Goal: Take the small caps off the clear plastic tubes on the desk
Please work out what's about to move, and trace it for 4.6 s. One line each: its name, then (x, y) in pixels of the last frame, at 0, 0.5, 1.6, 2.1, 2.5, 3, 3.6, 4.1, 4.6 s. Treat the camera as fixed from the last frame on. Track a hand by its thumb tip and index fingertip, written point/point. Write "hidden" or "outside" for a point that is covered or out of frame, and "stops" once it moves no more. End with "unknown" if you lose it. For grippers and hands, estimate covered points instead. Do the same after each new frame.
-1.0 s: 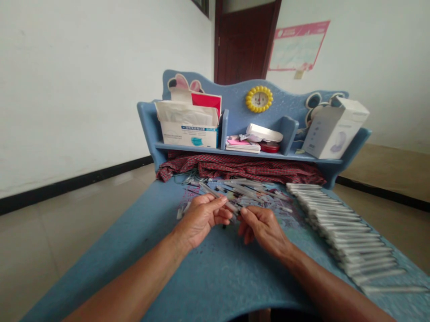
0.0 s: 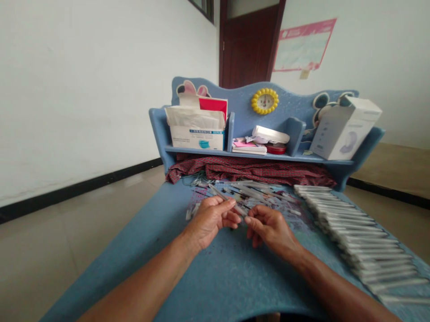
clear plastic pen tube: (228, 202) (228, 203) (225, 229) (229, 239) (225, 237) (227, 228) (228, 207) (233, 204) (233, 203)
small clear cap: hidden hidden (194, 236) (192, 239) (196, 233) (202, 221) (212, 196) (220, 195) (227, 198)
left hand: (237, 203)/(237, 207) (238, 205)/(238, 209) (198, 220)/(199, 224) (192, 236)/(197, 236) (194, 234)/(199, 234) (201, 227)/(202, 224) (215, 194)/(213, 198) (222, 190)/(217, 198) (229, 195)/(227, 201)
right hand: (246, 218)/(249, 225) (246, 217)/(249, 228) (247, 239)/(255, 245) (246, 244)/(255, 253) (246, 241)/(253, 248) (246, 237)/(254, 244) (244, 217)/(246, 227) (251, 218)/(248, 222) (247, 214)/(245, 213)

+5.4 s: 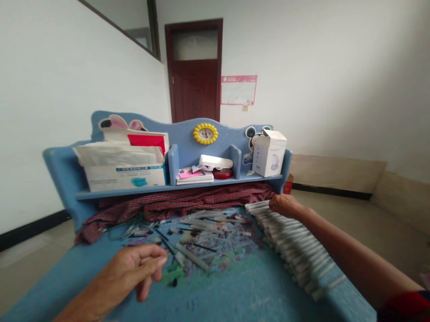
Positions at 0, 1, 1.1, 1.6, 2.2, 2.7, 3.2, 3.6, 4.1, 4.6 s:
clear plastic pen tube: (193, 258) (193, 258) (193, 258) (186, 268) (147, 257) (107, 250) (96, 250) (95, 250) (95, 249) (99, 252)
thin black pen refill: (169, 246) (169, 246) (169, 246) (169, 246) (169, 246) (169, 246) (159, 254) (159, 253) (152, 278) (150, 286)
left hand: (167, 257)/(169, 265) (114, 296)/(110, 303) (112, 302)/(112, 305) (111, 292)/(108, 297) (149, 258)/(156, 261) (114, 238)/(113, 247) (105, 241)/(103, 246) (110, 244)/(105, 244) (108, 242)/(103, 245) (115, 244)/(110, 248)
right hand: (275, 209)/(272, 211) (215, 287)/(219, 291) (197, 310)/(203, 317) (199, 275)/(205, 271) (165, 266)/(173, 273) (166, 250)/(174, 251) (172, 261)/(172, 262) (161, 249)/(168, 252) (155, 278)/(164, 275) (155, 288)/(161, 285)

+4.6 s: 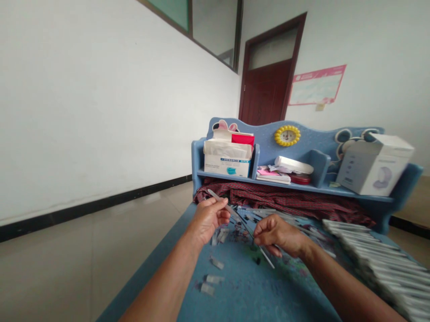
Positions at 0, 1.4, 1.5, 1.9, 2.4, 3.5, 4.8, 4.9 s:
clear plastic pen tube: (222, 203) (240, 211) (241, 209) (238, 206) (245, 214) (249, 215) stops
small black pen tip: (258, 261) (258, 261) (258, 261) (259, 256) (264, 225) (262, 227) (263, 230) (264, 231)
left hand: (229, 202)/(226, 203) (242, 209)/(241, 211) (234, 203)/(233, 205) (233, 202)/(232, 204) (248, 212)/(248, 213) (251, 214)/(249, 214) stops
right hand: (255, 244)/(257, 244) (253, 223)/(258, 230) (259, 212)/(261, 224) (266, 263)/(264, 265) (266, 231)/(268, 228) (268, 232)/(264, 234) (269, 228)/(264, 244) (269, 227)/(264, 245)

